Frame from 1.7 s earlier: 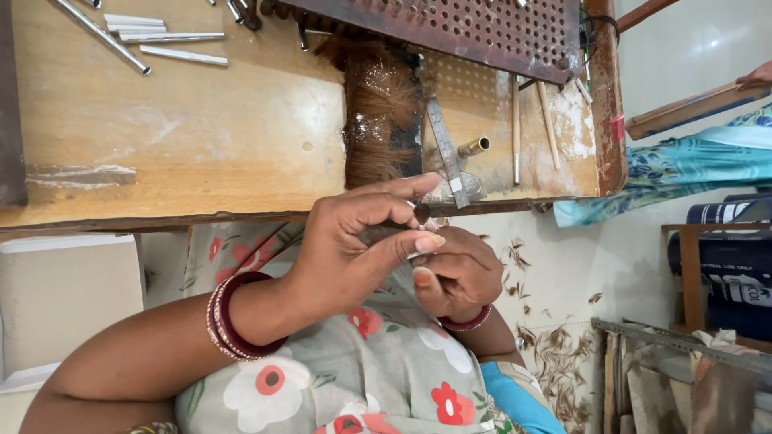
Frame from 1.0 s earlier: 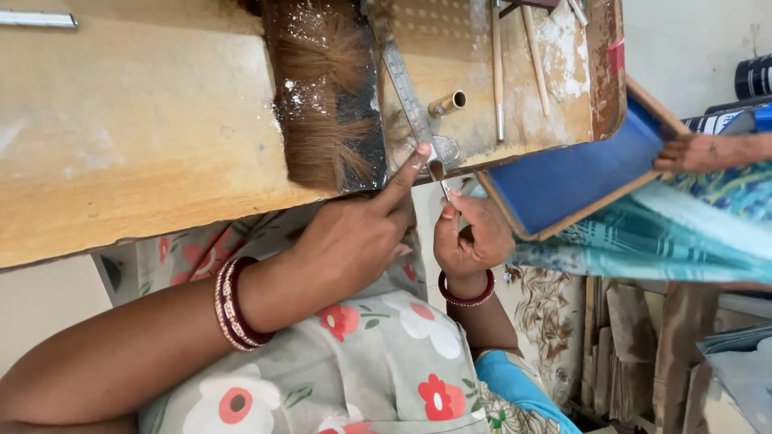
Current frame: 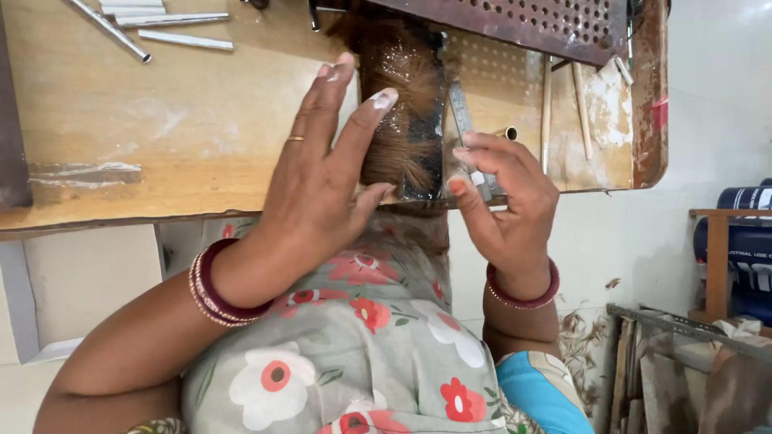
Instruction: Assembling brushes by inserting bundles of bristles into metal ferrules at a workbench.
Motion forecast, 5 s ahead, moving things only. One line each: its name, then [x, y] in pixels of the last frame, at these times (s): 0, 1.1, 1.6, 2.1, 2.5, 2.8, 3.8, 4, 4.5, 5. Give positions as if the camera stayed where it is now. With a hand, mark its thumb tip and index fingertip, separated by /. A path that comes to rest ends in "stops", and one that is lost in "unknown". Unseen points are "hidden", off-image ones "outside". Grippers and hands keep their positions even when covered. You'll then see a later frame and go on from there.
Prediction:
left hand: [380, 188]/[382, 100] [397, 186]/[412, 73] [400, 184]/[407, 89] [408, 184]/[410, 91] [412, 177]/[412, 83] [413, 177]/[410, 78] [416, 176]/[398, 81] [424, 154]/[409, 40] [295, 120]/[231, 36] [293, 101]/[216, 28]
right hand: [450, 178]/[463, 156] [447, 122]/[459, 91] [446, 98]/[456, 94] outside [594, 70]/[599, 54] [479, 128]/[468, 101] [668, 91]/[640, 125] [675, 69]/[651, 107] [670, 65]/[653, 94] [664, 71]/[654, 102]

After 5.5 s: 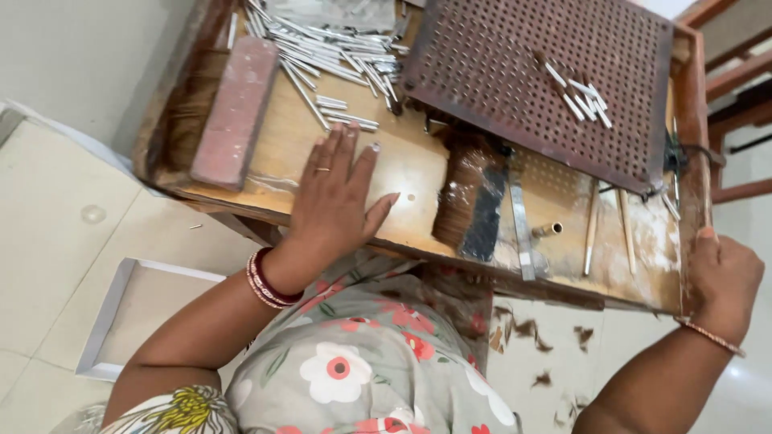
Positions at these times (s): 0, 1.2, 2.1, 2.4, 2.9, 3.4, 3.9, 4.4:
left hand: [389, 190]/[365, 142] [610, 264]/[610, 243] [694, 205]/[701, 212] [539, 230]/[547, 212] [486, 217]/[503, 154] [485, 218]/[496, 156] [506, 205]/[500, 155] [488, 175]/[480, 146]
right hand: [706, 236]/[703, 258] [694, 211]/[689, 230] [723, 232]/[722, 246] [740, 239]/[736, 236] [516, 192]/[529, 161] [515, 213]/[528, 210] [561, 254]/[550, 213] [556, 198]/[526, 164]

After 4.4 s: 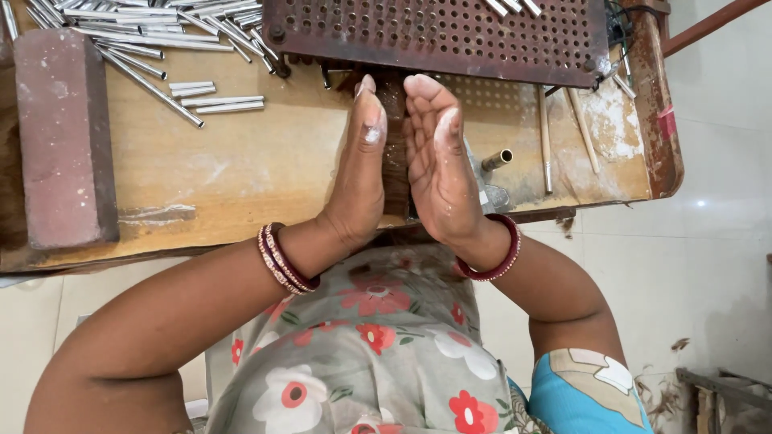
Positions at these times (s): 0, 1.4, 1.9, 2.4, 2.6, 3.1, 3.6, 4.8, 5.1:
brass cylindrical mould: [496, 160] [496, 160] [496, 160] [496, 160] [496, 160] [496, 160] [496, 160] [343, 136] [423, 149]
small tuft of brown bristles: hidden hidden hidden [382, 197] [397, 194] [422, 218] [510, 152] hidden hidden
left hand: [375, 119]/[368, 80] [319, 202]/[353, 128] [345, 183]/[318, 130] [379, 209]/[370, 196] [373, 212]/[367, 203] [412, 227]/[401, 231] [476, 185]/[474, 100] [403, 186]/[395, 139] [368, 170]/[351, 149]
right hand: [461, 121]/[420, 87] [457, 191]/[428, 137] [387, 195]/[390, 192] [393, 193]/[402, 195] [414, 194]/[423, 190] [420, 239]/[433, 219] [533, 150]/[531, 149] [307, 157]/[323, 124] [387, 161]/[408, 138]

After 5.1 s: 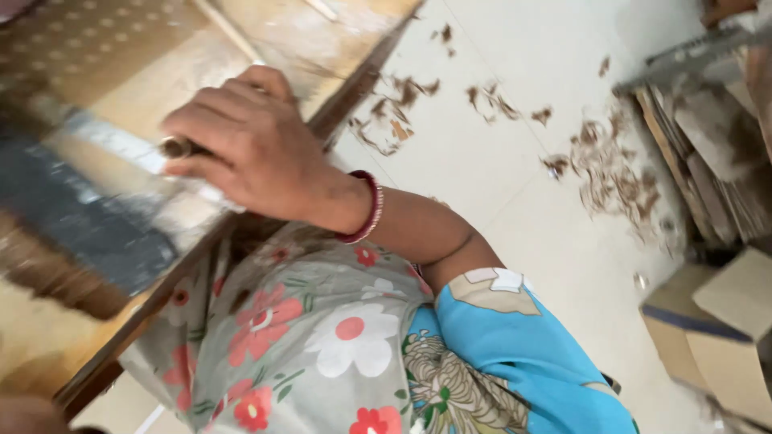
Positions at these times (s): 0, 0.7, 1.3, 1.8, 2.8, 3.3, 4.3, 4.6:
brass cylindrical mould: [176, 147] [309, 98] [297, 114] [285, 114] stops
small tuft of brown bristles: hidden hidden hidden [291, 213] [317, 184] [307, 187] [275, 247] [266, 268]
left hand: [146, 197]/[99, 184] [57, 224]/[32, 229] [105, 232]/[60, 231] [248, 230]/[269, 234] outside outside [237, 276]/[205, 273] [236, 283]/[211, 280]
right hand: [166, 172]/[172, 129] [284, 118]/[309, 99] [294, 88]/[312, 82] [326, 195]/[327, 180] [325, 199]/[341, 162] [312, 207]/[330, 167] [286, 251]/[291, 224] [273, 266]/[287, 241]

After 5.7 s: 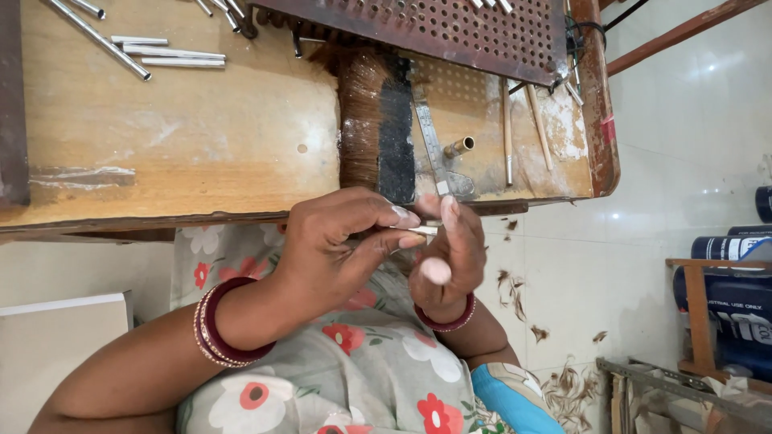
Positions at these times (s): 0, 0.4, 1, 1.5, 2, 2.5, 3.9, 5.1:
silver ferrule: [419, 230] [374, 179] [354, 158] [358, 170] [412, 234] [408, 246] [470, 224] hidden
wooden stick with metal tip: [507, 131] [507, 131] [441, 226] [490, 219] [518, 133] stops
small tuft of brown bristles: hidden hidden hidden [337, 159] [399, 222] hidden [464, 206] hidden
left hand: [406, 235]/[401, 219] [375, 189]/[367, 179] [349, 161]/[356, 156] [361, 180]/[360, 174] [409, 245]/[400, 229] [388, 215]/[388, 225] [432, 256]/[421, 243] [316, 174]/[334, 115]
right hand: [433, 269]/[446, 207] [509, 129]/[525, 119] [450, 230]/[463, 221] [479, 210]/[488, 199] [405, 247]/[419, 225] [403, 258]/[416, 241] [472, 233]/[479, 226] [372, 193]/[378, 184]

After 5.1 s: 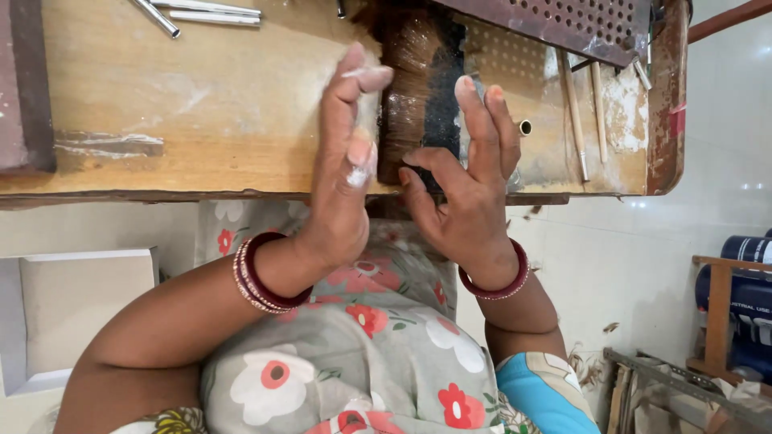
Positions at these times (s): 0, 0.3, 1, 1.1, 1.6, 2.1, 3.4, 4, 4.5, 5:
small tuft of brown bristles: hidden [395, 147] [444, 176] [452, 181] [522, 179] [541, 138] [529, 129] [531, 117] [543, 120] [505, 182]
left hand: [357, 148]/[376, 79] [383, 159]/[379, 114] [415, 174]/[400, 153] [441, 185]/[423, 183] [456, 168]/[443, 177] [508, 147]/[543, 90] [397, 86]/[375, 79] [399, 88]/[375, 83] [424, 108]/[407, 90] [502, 175]/[486, 192]
right hand: [408, 169]/[415, 159] [404, 150]/[412, 153] [458, 181]/[469, 171] [459, 190]/[468, 182] [532, 184]/[527, 174] [536, 134]/[531, 137] [502, 124]/[521, 122] [510, 123]/[530, 118] [560, 116]/[549, 120] [534, 198]/[523, 183]

